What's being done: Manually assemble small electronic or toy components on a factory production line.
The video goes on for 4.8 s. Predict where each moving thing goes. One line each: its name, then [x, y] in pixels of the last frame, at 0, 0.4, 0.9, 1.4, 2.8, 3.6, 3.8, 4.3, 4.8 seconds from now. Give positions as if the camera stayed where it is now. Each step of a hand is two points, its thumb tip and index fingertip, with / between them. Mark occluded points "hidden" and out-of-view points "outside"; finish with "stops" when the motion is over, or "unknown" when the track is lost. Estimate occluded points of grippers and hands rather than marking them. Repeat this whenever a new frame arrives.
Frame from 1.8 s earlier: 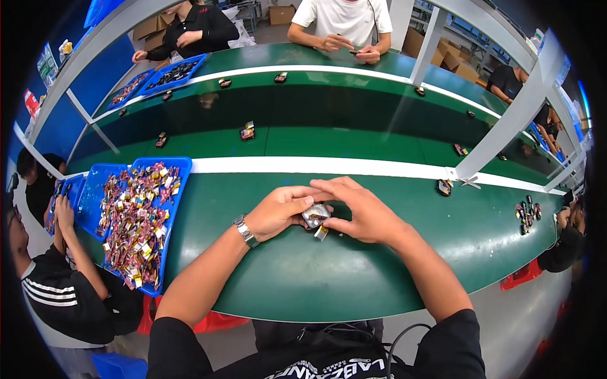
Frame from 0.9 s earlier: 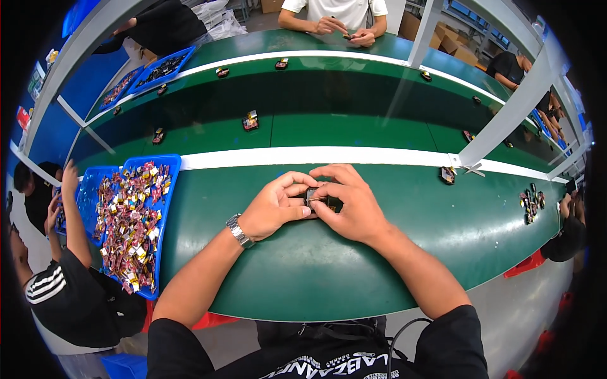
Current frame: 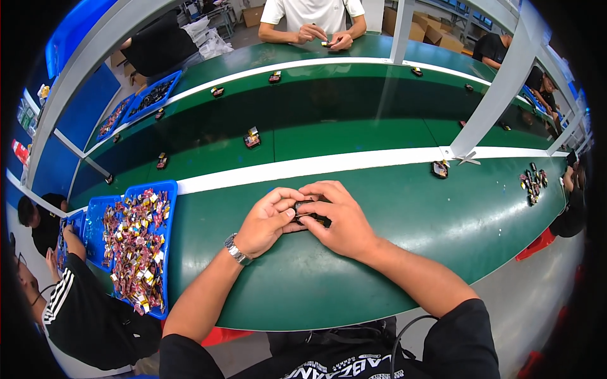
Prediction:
small black casing with circuit board and battery: [305, 210] [301, 207] [303, 207] [296, 207] [352, 126] [346, 134] stops
small black casing with circuit board and battery: [252, 139] [252, 139] [252, 139] [252, 139] [252, 139] [288, 210] [293, 217] [296, 208] [295, 205]
left hand: [294, 210]/[302, 197] [291, 207]/[295, 194] [291, 206]/[293, 192] [293, 206]/[297, 191] [280, 184]/[282, 163] [274, 182]/[295, 187] [292, 200]/[306, 192] [295, 203]/[304, 187] [296, 200]/[302, 186]
right hand: [308, 219]/[304, 212] [306, 218]/[299, 207] [304, 216]/[297, 206] [308, 212]/[305, 203] [343, 126]/[347, 120] [314, 211]/[299, 172] [316, 217]/[298, 187] [310, 209]/[306, 195] [315, 207]/[311, 202]

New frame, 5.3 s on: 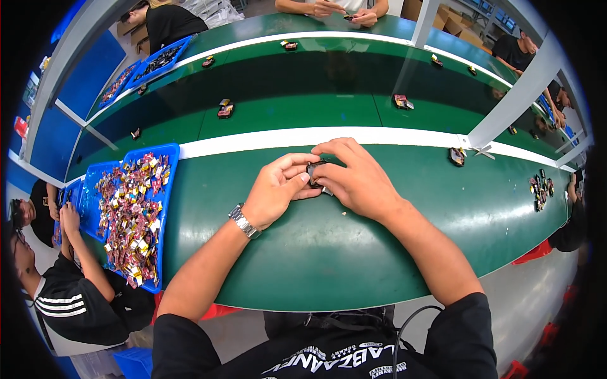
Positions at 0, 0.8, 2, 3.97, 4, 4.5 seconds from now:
small black casing with circuit board and battery: [317, 174] [330, 176] [332, 174] [327, 170] [327, 170] [332, 171]
right hand: [325, 181]/[324, 174] [321, 187]/[322, 181] [314, 189]/[310, 181] [320, 182]/[319, 172] [320, 181]/[319, 172] [318, 180]/[318, 167]

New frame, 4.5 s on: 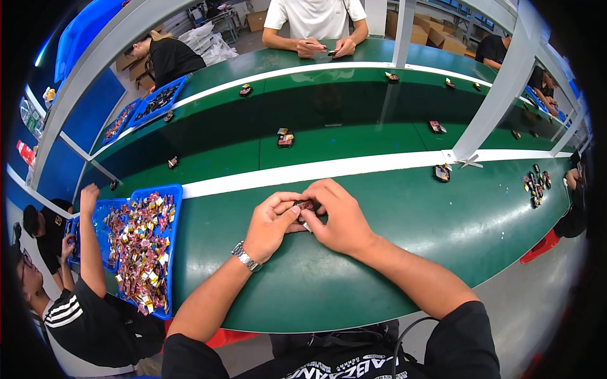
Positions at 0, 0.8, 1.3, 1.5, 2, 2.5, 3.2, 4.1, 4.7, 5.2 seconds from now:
small black casing with circuit board and battery: [306, 208] [330, 139] stops
small black casing with circuit board and battery: [285, 139] [285, 139] [283, 142] [254, 179] [269, 226] [274, 222] [291, 211] [277, 212] [281, 207] [282, 209]
left hand: [297, 207]/[302, 197] [295, 201]/[300, 189] [292, 197]/[300, 192] [260, 176]/[272, 179] [298, 210]/[307, 190] [300, 212]/[308, 193] [297, 208]/[304, 194] [300, 209]/[309, 196] [296, 207]/[305, 193] [295, 207]/[302, 194]
right hand: [308, 212]/[307, 200] [345, 127]/[349, 123] [304, 140]/[320, 123] [311, 166]/[311, 143] [322, 216]/[313, 206] [314, 216]/[311, 212] [312, 218]/[310, 211] [310, 216]/[305, 207] stops

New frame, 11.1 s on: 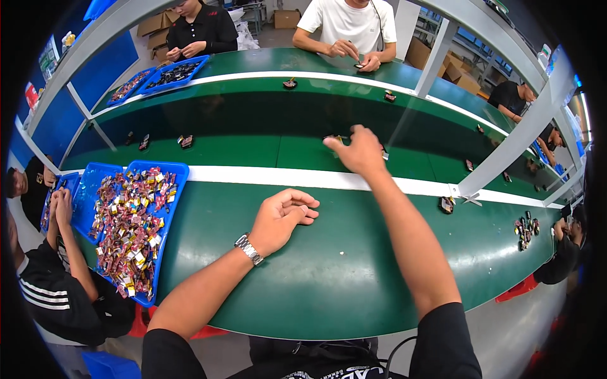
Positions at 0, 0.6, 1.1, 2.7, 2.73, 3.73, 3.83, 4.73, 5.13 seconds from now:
small black casing with circuit board and battery: [332, 138] [334, 202] [319, 208] [325, 218] stops
left hand: [303, 207]/[311, 202] [316, 191]/[327, 189] [313, 213]/[317, 192] [311, 217]/[323, 203] [311, 217]/[323, 203] [311, 214]/[320, 201] stops
right hand: [336, 142]/[355, 133] [335, 216]/[338, 199] [326, 223]/[325, 212] [323, 225]/[322, 219] [322, 226]/[322, 219] [323, 224]/[320, 213] [321, 225]/[318, 213] [328, 215]/[330, 210] [324, 217]/[327, 210]

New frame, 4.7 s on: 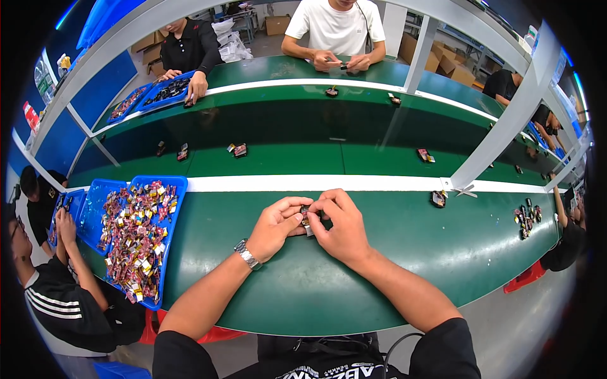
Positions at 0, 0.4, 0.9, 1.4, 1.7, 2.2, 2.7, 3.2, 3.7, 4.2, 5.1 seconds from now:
small black casing with circuit board and battery: [309, 219] [310, 217] [308, 222] [324, 151] [342, 150] stops
small black casing with circuit board and battery: [239, 150] [239, 150] [239, 150] [239, 150] [239, 150] [253, 190] [308, 216] [305, 213] [319, 217] [337, 214] [344, 213]
left hand: [301, 214]/[312, 203] [300, 213]/[310, 203] [302, 211]/[308, 204] [291, 201]/[296, 191] [289, 199]/[293, 195] [258, 180]/[265, 180] [300, 218]/[309, 200] [301, 225]/[308, 209] [300, 224]/[311, 212] [296, 219]/[308, 207] [296, 219]/[304, 207]
right hand: [314, 216]/[316, 212] [311, 218]/[313, 212] [310, 217]/[312, 208] [331, 143]/[334, 142] [280, 153]/[296, 139] [287, 193]/[288, 164] [315, 228]/[315, 217] [312, 225]/[312, 220] [311, 230]/[310, 227] [309, 227]/[306, 219] [309, 226]/[306, 219]

